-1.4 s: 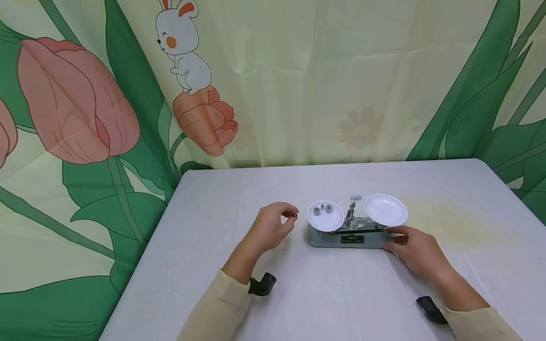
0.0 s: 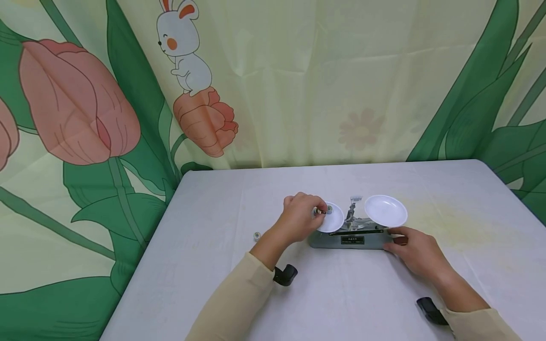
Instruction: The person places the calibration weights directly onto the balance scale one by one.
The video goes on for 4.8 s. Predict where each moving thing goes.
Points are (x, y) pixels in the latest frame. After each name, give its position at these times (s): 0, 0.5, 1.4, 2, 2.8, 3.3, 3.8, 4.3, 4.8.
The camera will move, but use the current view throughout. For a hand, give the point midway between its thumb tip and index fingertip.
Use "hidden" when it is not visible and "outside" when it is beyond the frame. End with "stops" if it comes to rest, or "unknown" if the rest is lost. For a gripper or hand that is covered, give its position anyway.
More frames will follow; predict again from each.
left hand: (328, 215) (330, 215) (330, 215) (330, 214) (310, 202) (276, 215) (262, 232) (261, 238) (262, 238)

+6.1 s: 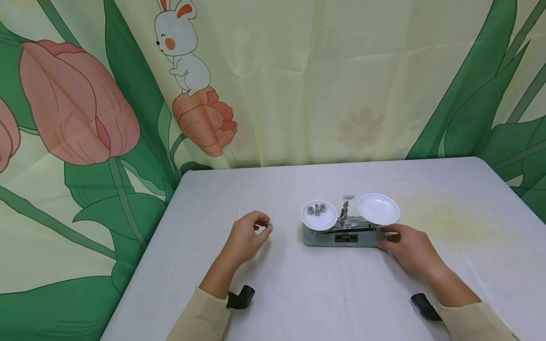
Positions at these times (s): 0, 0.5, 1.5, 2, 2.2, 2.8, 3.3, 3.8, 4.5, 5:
larger metal calibration weight: (270, 225) (282, 216) (339, 201) (361, 196) (368, 196) (379, 199) (383, 201) (384, 202) hidden hidden
left hand: (273, 228) (287, 218) (343, 202) (365, 198) (372, 198) (384, 200) stops

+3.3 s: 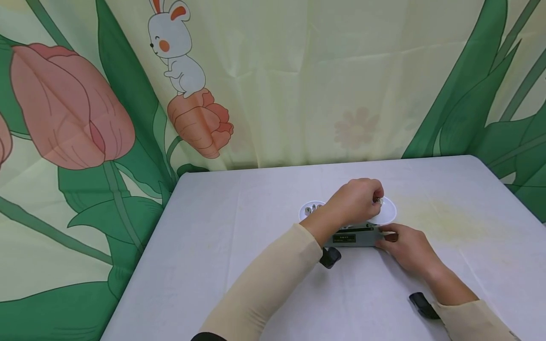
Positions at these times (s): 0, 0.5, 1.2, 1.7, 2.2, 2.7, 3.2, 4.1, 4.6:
left hand: (383, 202) (383, 202) (382, 203) (382, 203) (381, 203) (383, 203) (381, 193) (366, 188) (343, 189)

